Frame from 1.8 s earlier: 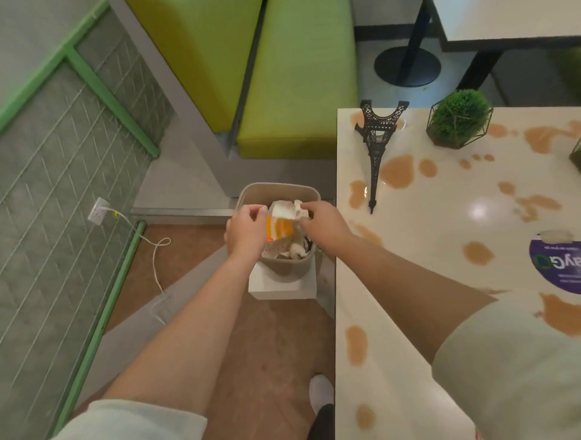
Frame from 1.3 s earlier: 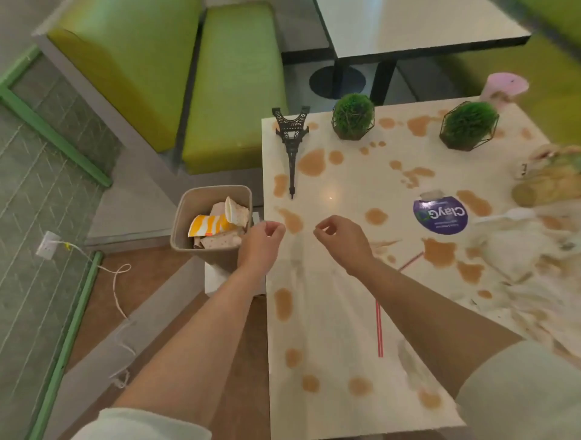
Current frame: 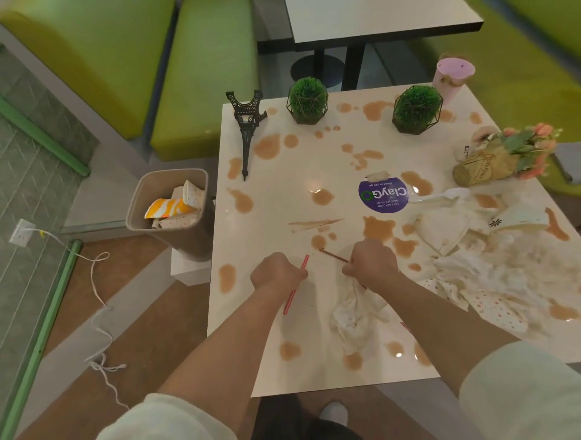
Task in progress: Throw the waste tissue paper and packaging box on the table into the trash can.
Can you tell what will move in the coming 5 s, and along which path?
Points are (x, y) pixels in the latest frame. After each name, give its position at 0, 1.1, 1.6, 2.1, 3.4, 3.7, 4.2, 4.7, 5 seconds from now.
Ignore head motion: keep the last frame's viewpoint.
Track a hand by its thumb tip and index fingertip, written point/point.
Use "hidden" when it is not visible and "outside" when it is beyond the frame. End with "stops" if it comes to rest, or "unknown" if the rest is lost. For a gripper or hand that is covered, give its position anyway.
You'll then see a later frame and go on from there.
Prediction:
red straw: (296, 285) (159, 196) (164, 205) (170, 207) (170, 207) (170, 207) hidden hidden hidden
red straw: (335, 256) (182, 183) hidden hidden hidden hidden hidden hidden hidden
crumpled white tissue: (356, 318) hidden hidden hidden (333, 290) (293, 261) (190, 214) (167, 204) (163, 202)
flattened white paper cup: (440, 292) (440, 292) (440, 292) (440, 292) (383, 286) (339, 251) (225, 215) (179, 197) (172, 213)
left hand: (301, 273)/(293, 276) (147, 189)/(147, 185) (146, 190)/(148, 192) (226, 215)/(229, 220) (328, 277)/(323, 292) (279, 248)/(280, 258) (173, 210)/(166, 205) (136, 187)/(139, 189) (134, 190)/(141, 191)
right hand: (351, 267)/(360, 270) (188, 190)/(190, 189) (176, 195)/(171, 191) (259, 225)/(252, 225) (385, 299)/(387, 293) (346, 258)/(337, 252) (228, 212)/(225, 210) (177, 188)/(174, 188) (168, 199)/(164, 194)

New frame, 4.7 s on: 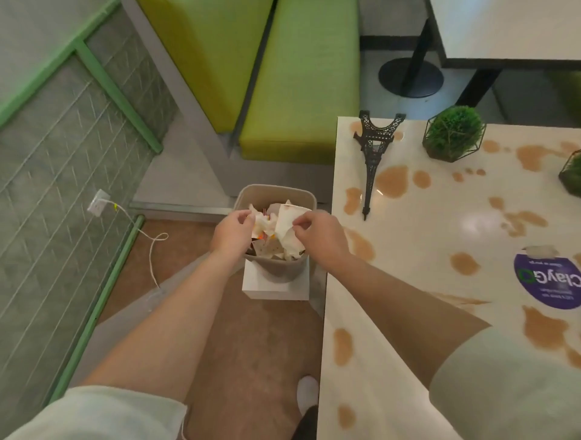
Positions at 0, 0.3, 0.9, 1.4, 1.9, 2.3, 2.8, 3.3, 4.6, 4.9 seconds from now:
flattened white paper cup: (290, 227) (274, 240) (278, 246) stops
polka-dot paper cup: outside outside outside outside outside outside outside outside (317, 237) (287, 214)
crumpled white tissue: hidden hidden hidden outside outside outside outside outside (257, 227) (253, 220)
left hand: (250, 211)/(248, 210) (249, 216)/(252, 216) (376, 281)/(371, 283) (577, 411)/(559, 407) outside outside outside outside (269, 233)/(254, 226) (254, 225)/(241, 220)
right hand: (298, 224)/(293, 222) (284, 232)/(276, 223) (423, 306)/(414, 306) outside outside outside outside outside (340, 235)/(338, 226) (302, 209)/(302, 202)

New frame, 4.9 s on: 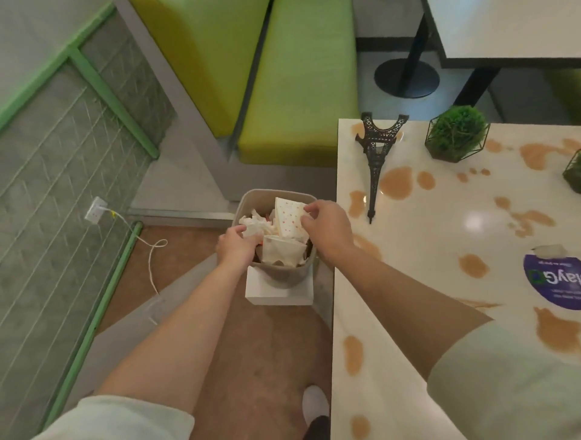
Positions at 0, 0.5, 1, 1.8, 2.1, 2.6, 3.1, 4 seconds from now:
red straw: hidden hidden hidden (557, 434) (565, 432) (463, 299) (316, 230) hidden
left hand: (258, 231)/(244, 226) (265, 219)/(266, 221) (428, 302)/(422, 300) (549, 424)/(543, 422) (550, 416)/(530, 418) (480, 326)/(473, 318) (317, 234)/(315, 231) (417, 252)/(408, 254)
right hand: (307, 213)/(306, 207) (311, 225)/(309, 221) (480, 336)/(482, 346) outside outside (492, 347)/(489, 355) (380, 268)/(377, 271) (485, 296)/(478, 294)

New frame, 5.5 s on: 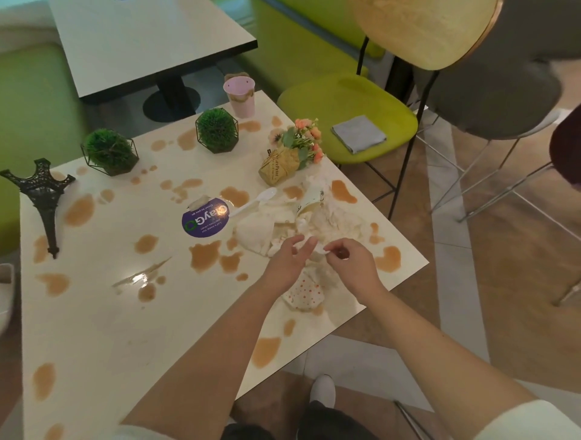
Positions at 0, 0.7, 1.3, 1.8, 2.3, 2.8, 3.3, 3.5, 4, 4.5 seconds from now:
crumpled white tissue: (313, 249) (261, 237) (93, 285) outside outside outside outside outside hidden hidden
small white tissue scrap: hidden (321, 259) (186, 257) (26, 293) outside outside outside outside hidden hidden
small stained tissue wad: hidden hidden (301, 241) (301, 241) (301, 241) (301, 241) (301, 241) (295, 244) (282, 251) (283, 259)
left hand: (315, 235)/(305, 235) (272, 233)/(264, 239) (103, 252)/(116, 260) outside outside outside (110, 257)/(116, 260) (183, 249)/(185, 252) (244, 242)/(245, 239) (263, 239)/(240, 208)
right hand: (330, 254)/(325, 250) (326, 262)/(326, 260) (158, 250)/(155, 249) outside outside (15, 282)/(15, 280) (153, 253)/(146, 249) (220, 250)/(212, 246) (281, 254)/(279, 240) (285, 256)/(281, 252)

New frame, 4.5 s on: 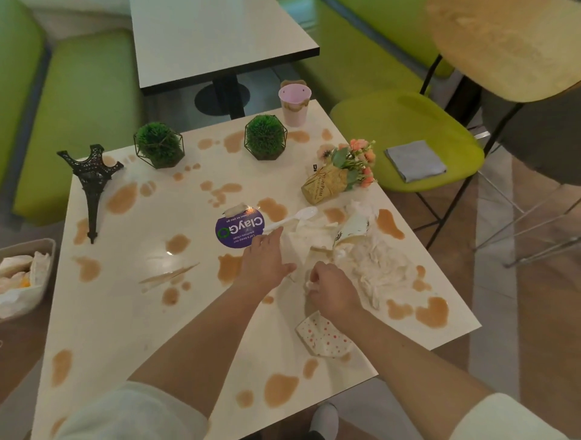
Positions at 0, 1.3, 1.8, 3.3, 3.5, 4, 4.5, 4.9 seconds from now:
flattened white paper cup: (292, 247) (104, 249) outside (24, 285) stops
small stained tissue wad: (311, 283) (159, 261) (74, 281) hidden hidden hidden hidden hidden
crumpled white tissue: (377, 270) (377, 270) (377, 270) (377, 270) (377, 270) (377, 270) (373, 277) (346, 275)
left hand: (296, 263)/(277, 225) (78, 257)/(81, 262) outside (93, 260)/(102, 259) (164, 259)/(172, 257) (301, 267)/(303, 262) (328, 276)/(330, 272) (347, 260)/(344, 271)
right hand: (317, 286)/(313, 281) (119, 261)/(124, 249) (14, 281)/(31, 269) (125, 260)/(122, 257) (196, 262)/(193, 257) (347, 280)/(340, 269) (373, 292)/(366, 283) (351, 289)/(353, 270)

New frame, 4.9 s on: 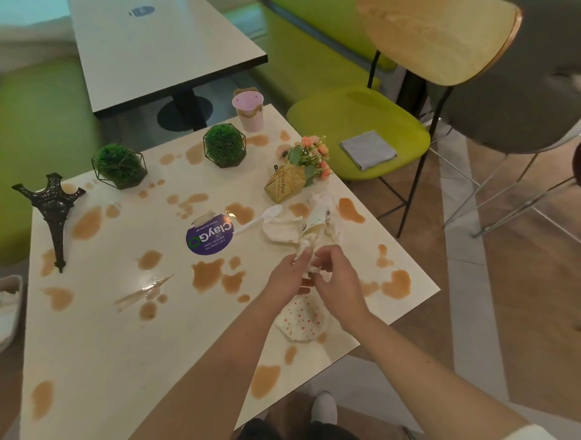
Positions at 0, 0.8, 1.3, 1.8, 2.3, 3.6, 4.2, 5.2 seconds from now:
crumpled white tissue: (313, 263) (273, 253) (244, 264) (137, 291) outside outside outside outside
small white tissue wad: (311, 245) (314, 244) (296, 262) (160, 273) outside outside hidden hidden
left hand: (309, 248)/(310, 260) (285, 246)/(270, 253) (244, 259)/(239, 258) (118, 289)/(121, 288) outside outside (69, 315)/(79, 314) (245, 337)/(250, 335)
right hand: (316, 274)/(315, 256) (306, 263)/(308, 234) (289, 263)/(292, 263) (160, 275)/(171, 274) outside outside (108, 298)/(98, 299) (295, 327)/(322, 293)

